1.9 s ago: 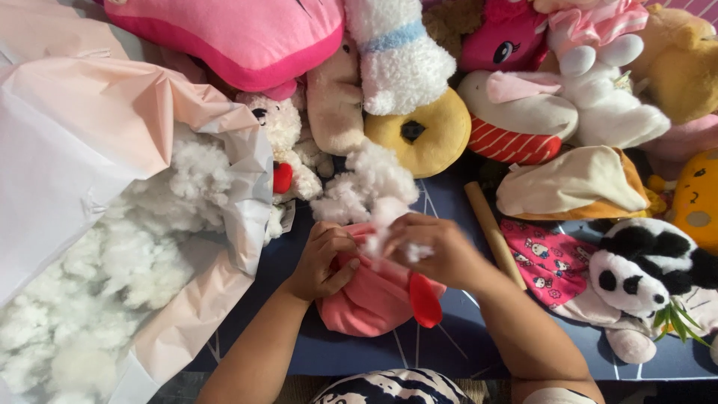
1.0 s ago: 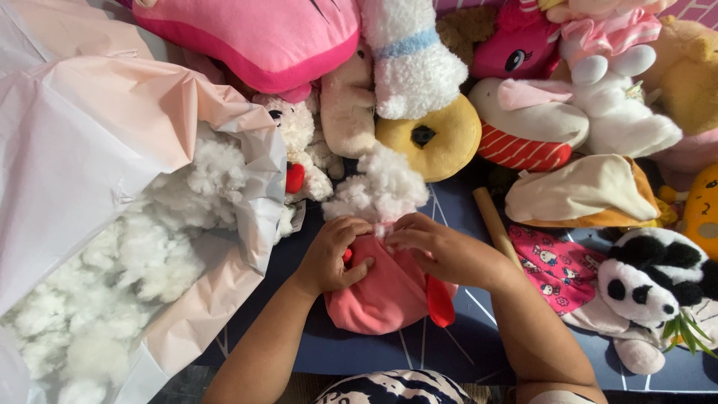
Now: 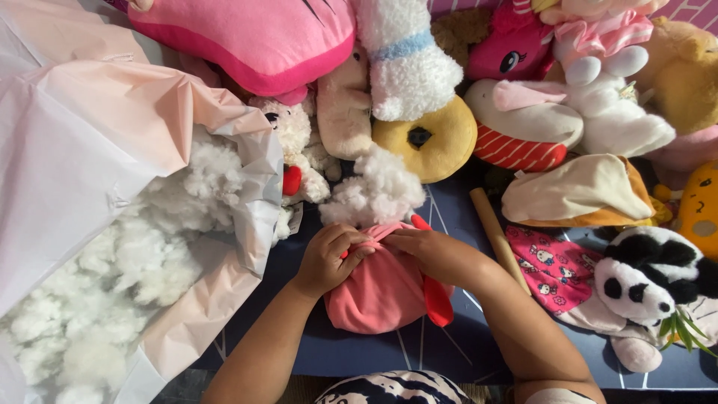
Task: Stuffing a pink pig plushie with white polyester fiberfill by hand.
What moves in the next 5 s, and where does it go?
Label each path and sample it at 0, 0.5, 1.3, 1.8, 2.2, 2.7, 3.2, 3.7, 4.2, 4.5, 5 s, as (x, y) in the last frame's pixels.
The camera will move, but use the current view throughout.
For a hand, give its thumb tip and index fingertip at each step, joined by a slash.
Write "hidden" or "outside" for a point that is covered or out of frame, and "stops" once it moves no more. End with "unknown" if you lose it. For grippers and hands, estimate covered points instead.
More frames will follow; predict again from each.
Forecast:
large clump of white fiberfill: (376, 191) (376, 191) (376, 191) (376, 191) (376, 191) (376, 191) (376, 191) (376, 191) (380, 197) (399, 186) (399, 186)
left hand: (376, 249)/(369, 240) (374, 253)/(371, 243) (376, 259)/(370, 251) (375, 261)/(371, 252) (379, 266)/(359, 238) (373, 258)/(358, 249) stops
right hand: (416, 254)/(385, 245) (414, 263)/(405, 242) (384, 300)/(387, 275) (373, 298)/(389, 280) (391, 303)/(382, 266) (388, 294)/(396, 268) (404, 290)/(401, 270) (428, 207)/(431, 168) (405, 238)/(410, 228) (423, 217)/(443, 168) (409, 245)/(411, 206)

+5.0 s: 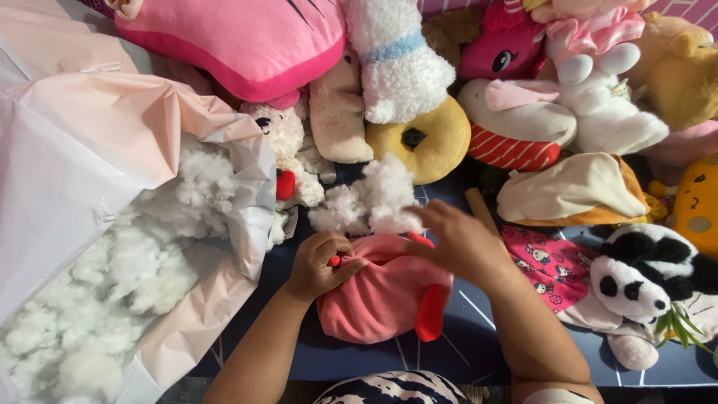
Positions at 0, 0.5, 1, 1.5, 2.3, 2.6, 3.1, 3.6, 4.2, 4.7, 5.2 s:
large clump of white fiberfill: (375, 199) (375, 199) (375, 199) (375, 199) (375, 199) (375, 199) (375, 199) (375, 199) (375, 199) (386, 189) (385, 195)
small tuft of white fiberfill: hidden hidden hidden (382, 254) (377, 258) (364, 264) hidden hidden hidden hidden hidden
left hand: (365, 261)/(350, 258) (367, 261)/(351, 258) (369, 260)/(354, 257) (366, 257)/(352, 253) (362, 254)/(347, 253) (360, 255)/(347, 254) (355, 252)/(344, 251) (356, 251)/(344, 253) (357, 252)/(344, 253) (377, 274)/(361, 249) (365, 252)/(358, 243)
right hand: (403, 248)/(404, 208) (397, 256)/(383, 235) (378, 245)/(359, 215) (399, 256)/(384, 256) (391, 271)/(383, 248) (375, 272)/(366, 261) (365, 283)/(371, 259) (372, 289)/(378, 271) (408, 236)/(416, 219) (411, 224)/(411, 215) (391, 258)/(383, 242)

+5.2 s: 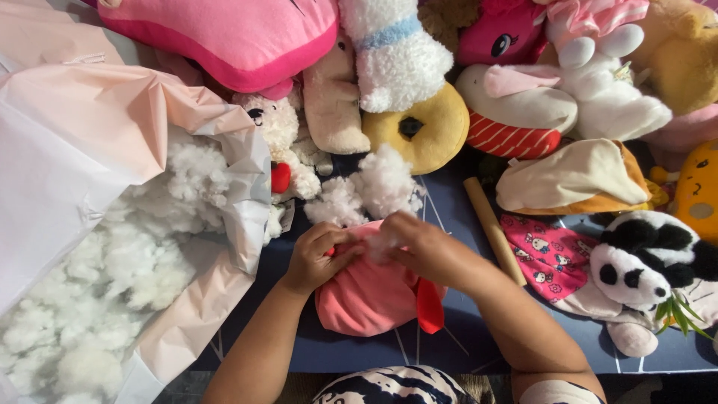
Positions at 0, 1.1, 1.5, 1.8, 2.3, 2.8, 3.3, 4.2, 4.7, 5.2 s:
pink pig plushie: (376, 285) (372, 287) (363, 279) (367, 278) (359, 281) (369, 284) (364, 290) (358, 289) (352, 291) (354, 295)
left hand: (362, 248)/(355, 239) (336, 245)/(328, 239) (351, 269)/(323, 219) (328, 260)/(333, 245) (309, 261)/(320, 252) (320, 260)/(327, 254) (309, 264)/(309, 256) (314, 284)/(311, 261) (312, 277)/(303, 259) (308, 271)/(304, 260)
right hand: (389, 253)/(381, 237) (357, 312)/(388, 288) (364, 288)/(388, 275) (362, 313)/(367, 281) (366, 307)/(392, 285) (359, 334)/(376, 308) (373, 331)/(376, 298) (349, 327)/(364, 311) (350, 317)/(355, 270) (364, 368)/(358, 318)

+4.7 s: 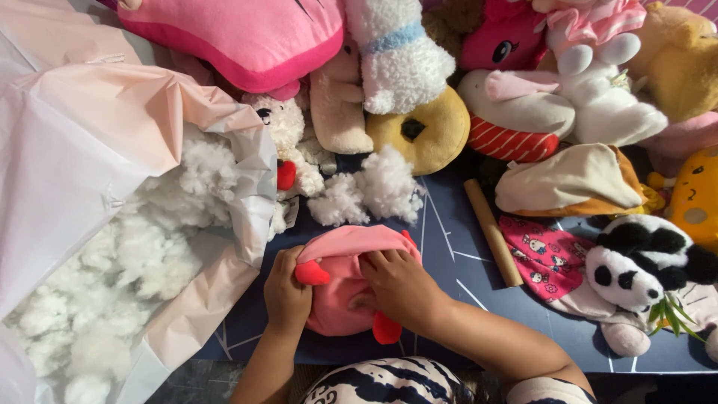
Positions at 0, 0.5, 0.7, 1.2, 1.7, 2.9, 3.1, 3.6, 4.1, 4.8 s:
pink pig plushie: (353, 281) (355, 285) (353, 288) (357, 282) (357, 299) (361, 273) (367, 272) stops
large clump of white fiberfill: (385, 186) (385, 186) (385, 186) (385, 186) (385, 186) (397, 176) (392, 180) (367, 189) (368, 190) (393, 182)
left hand: (315, 267)/(306, 249) (311, 262)/(307, 250) (309, 260)/(305, 249) (317, 264)/(286, 248) (357, 315)/(299, 326) (330, 305)/(330, 272) (345, 284)/(336, 250) (341, 253)/(337, 242) (340, 249)/(355, 210) (363, 246)/(361, 211)
right hand: (352, 305)/(356, 261) (364, 354)/(360, 307) (355, 329)/(379, 308) (363, 248)/(364, 263) (403, 289)/(366, 229) (405, 183)/(409, 165) (408, 192)/(407, 168) (380, 220)/(370, 194) (380, 209)/(365, 184) (416, 175)/(417, 152)

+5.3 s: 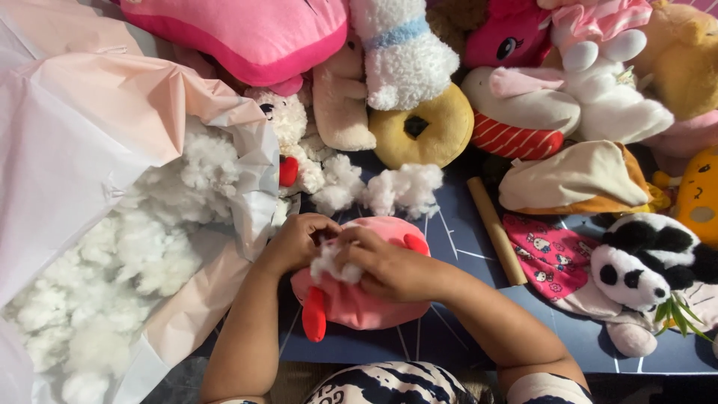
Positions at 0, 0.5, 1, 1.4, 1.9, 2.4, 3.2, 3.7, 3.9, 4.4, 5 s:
pink pig plushie: (365, 281) (365, 275) (364, 268) (365, 271) (368, 271) (367, 272) (367, 269) (374, 268) (374, 269) (370, 278) (366, 273)
large clump of white fiberfill: (403, 190) (403, 190) (403, 190) (403, 190) (403, 190) (403, 190) (403, 190) (403, 190) (391, 187) (387, 202) (365, 202)
small tuft of white fiberfill: (333, 263) (355, 244) (350, 232) (359, 233) hidden hidden hidden (356, 259) (356, 259) (356, 259) hidden
left hand: (335, 247)/(337, 239) (345, 243)/(341, 238) (337, 232)/(336, 232) (341, 236)/(340, 237) (344, 235)/(345, 235) (343, 237)/(345, 235) (345, 239)/(346, 237) (345, 239)/(347, 235) (346, 240)/(349, 233) (345, 239)/(348, 234) (351, 240)/(346, 234)
right hand: (362, 275)/(337, 259) (366, 257)/(356, 259) (346, 281)/(349, 256) (347, 293)/(353, 276) (351, 270)/(347, 268) (383, 270)/(361, 254) (360, 261)/(360, 266) (405, 196)/(404, 167) (411, 201)/(406, 178) (383, 246)/(368, 220) (357, 259)/(355, 266)

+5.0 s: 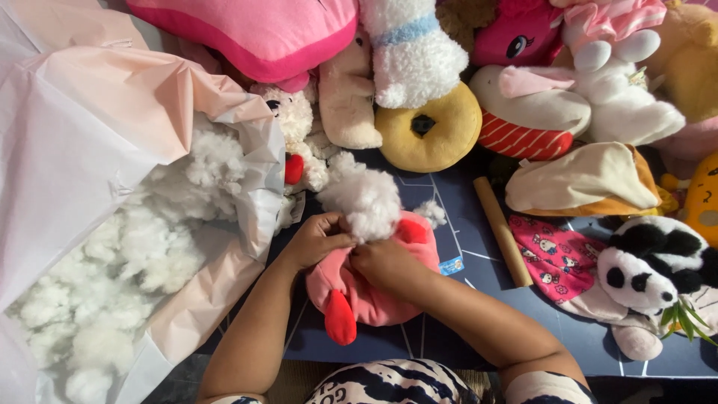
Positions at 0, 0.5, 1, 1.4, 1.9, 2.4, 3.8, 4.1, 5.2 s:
pink pig plushie: (370, 275) (374, 276) (372, 277) (371, 274) (373, 275) (373, 277) (384, 283) (383, 272) (389, 259)
large clump of white fiberfill: (370, 204) (382, 197) (382, 197) (382, 197) (382, 197) (382, 197) (368, 230) (330, 246) (359, 196)
left hand: (356, 242)/(352, 236) (349, 233)/(352, 229) (352, 236)/(353, 232) (354, 241)/(355, 233) (352, 238)/(353, 230) (354, 238)/(353, 232) (354, 289)/(350, 291) (336, 289)/(339, 283) (357, 235)/(355, 230)
right hand: (361, 261)/(359, 268) (348, 258)/(352, 251) (393, 243)/(366, 242) (364, 272)/(361, 273) (343, 289)/(356, 259) (354, 291)/(357, 250) (410, 236)/(395, 226) (362, 291)/(357, 280) (375, 255)/(368, 245)

